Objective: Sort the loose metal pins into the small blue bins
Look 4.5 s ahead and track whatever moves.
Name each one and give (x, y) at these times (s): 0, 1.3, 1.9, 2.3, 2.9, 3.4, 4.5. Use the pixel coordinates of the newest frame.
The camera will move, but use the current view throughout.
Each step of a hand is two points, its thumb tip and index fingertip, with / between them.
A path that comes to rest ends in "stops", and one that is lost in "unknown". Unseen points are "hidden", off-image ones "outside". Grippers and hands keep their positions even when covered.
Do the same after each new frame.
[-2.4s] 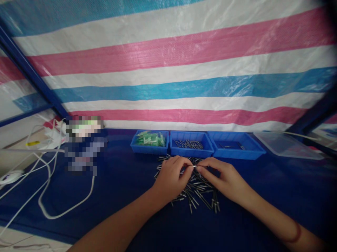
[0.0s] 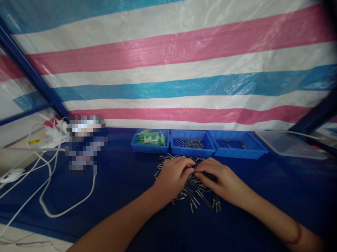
metal pin: (194, 170) (195, 169) (211, 148) hidden hidden hidden hidden
metal pin: hidden hidden hidden hidden hidden (198, 167) (224, 139)
left hand: (193, 170)/(196, 167) (194, 165)/(195, 163) (197, 172)/(197, 164) (192, 173)/(191, 173) (189, 168)/(189, 171) (196, 170)/(199, 169) (198, 177)/(195, 166)
right hand: (198, 175)/(194, 177) (197, 171)/(192, 174) (221, 150)/(219, 151) (233, 143)/(235, 143) (198, 174)/(195, 171) (201, 167)/(199, 168) (229, 145)/(227, 145)

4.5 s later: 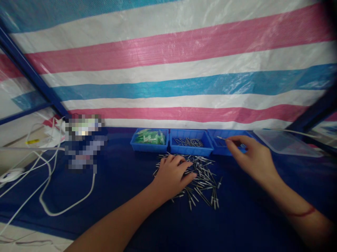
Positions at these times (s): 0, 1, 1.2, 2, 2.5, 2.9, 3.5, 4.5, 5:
metal pin: hidden hidden (193, 168) (197, 174) (196, 169) (198, 163) hidden hidden hidden
left hand: (196, 175)/(193, 165) (192, 173)/(189, 173) (192, 169)/(192, 170) (201, 173)/(194, 169) (201, 176)/(197, 177) (196, 167)/(197, 169) (198, 177)/(197, 171) (193, 172)/(190, 173) (194, 174)/(192, 174)
right hand: (227, 144)/(225, 143) (199, 169)/(196, 168) (197, 172)/(194, 171) (197, 169)/(193, 170) (199, 170)/(198, 173) (202, 166)/(199, 166) (237, 138)/(239, 137) (197, 176)/(195, 178) (198, 176)/(195, 178)

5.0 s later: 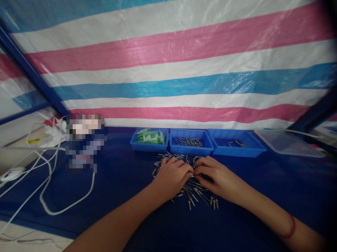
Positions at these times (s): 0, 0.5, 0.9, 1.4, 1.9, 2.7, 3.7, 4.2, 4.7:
metal pin: hidden hidden (193, 173) (194, 167) (195, 166) hidden hidden hidden hidden
right hand: (197, 176)/(194, 178) (198, 176)/(195, 179) (198, 174)/(195, 176) (197, 169)/(195, 170) (200, 167)/(197, 168) (216, 151)/(214, 150) (201, 169)/(198, 172) (200, 166)/(200, 169) (200, 165)/(198, 166)

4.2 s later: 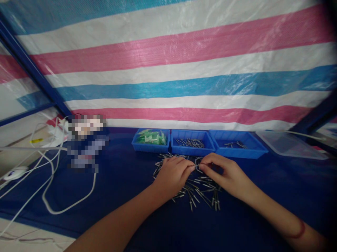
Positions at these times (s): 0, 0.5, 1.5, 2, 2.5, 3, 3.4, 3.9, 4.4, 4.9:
metal pin: hidden hidden hidden (196, 174) (195, 172) (196, 168) (200, 164) hidden hidden hidden
left hand: (194, 169)/(195, 169) (198, 173)/(193, 172) (197, 179)/(195, 178) (197, 171)/(194, 172) (197, 167)/(197, 168) (197, 167)/(198, 168) (195, 166)/(196, 165) (193, 176)/(193, 171) (192, 174)/(191, 175) (194, 170)/(195, 168)
right hand: (202, 166)/(201, 169) (202, 166)/(200, 167) (220, 150)/(218, 147) (200, 176)/(195, 175) (196, 176)/(191, 174) (197, 173)/(193, 176) (202, 167)/(200, 167) (236, 139)/(239, 139) (205, 164)/(202, 163) (199, 174)/(195, 174)

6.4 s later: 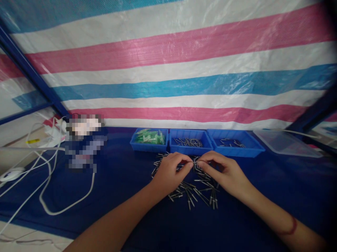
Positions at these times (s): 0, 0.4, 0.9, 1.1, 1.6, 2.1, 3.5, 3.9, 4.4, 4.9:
metal pin: hidden hidden hidden hidden hidden hidden hidden (184, 153) (190, 158) (189, 158)
left hand: (192, 164)/(193, 164) (192, 176)/(191, 168) (189, 172)/(187, 172) (187, 171)/(184, 172) (190, 169)/(191, 169) (196, 172)/(193, 171) (186, 171)/(184, 171) (184, 148)/(185, 150) (188, 162)/(188, 163) (188, 161)/(188, 162)
right hand: (201, 164)/(199, 165) (236, 137)/(238, 137) (202, 164)/(199, 165) (198, 169)/(195, 168) (197, 169)/(194, 172) (197, 167)/(196, 169) (194, 167)/(193, 169) (183, 159)/(181, 160) (192, 155)/(192, 157) (192, 159)/(190, 158)

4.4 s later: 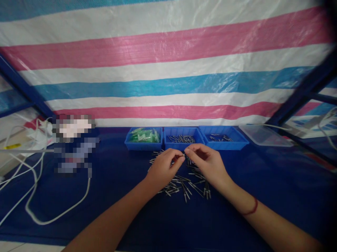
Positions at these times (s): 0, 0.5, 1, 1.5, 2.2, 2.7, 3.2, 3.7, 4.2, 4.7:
metal pin: (184, 154) (183, 154) (206, 130) hidden hidden hidden hidden hidden hidden hidden
metal pin: hidden hidden hidden hidden (179, 159) (184, 155) (185, 153) (209, 129) hidden hidden
left hand: (183, 158)/(183, 159) (183, 157)/(183, 158) (178, 155)/(179, 156) (177, 165)/(176, 162) (179, 154)/(180, 153) (183, 159)/(185, 158) (181, 156)/(181, 157) (181, 162)/(182, 159) (180, 163)/(179, 165) (178, 155)/(180, 157)
right hand: (187, 151)/(186, 153) (186, 155)/(184, 154) (210, 135)/(208, 137) (197, 146)/(195, 144) (181, 163)/(179, 164) (188, 156)/(186, 157) (188, 155)/(186, 155) (211, 136)/(209, 137) (192, 157)/(189, 155) (186, 161)/(183, 165)

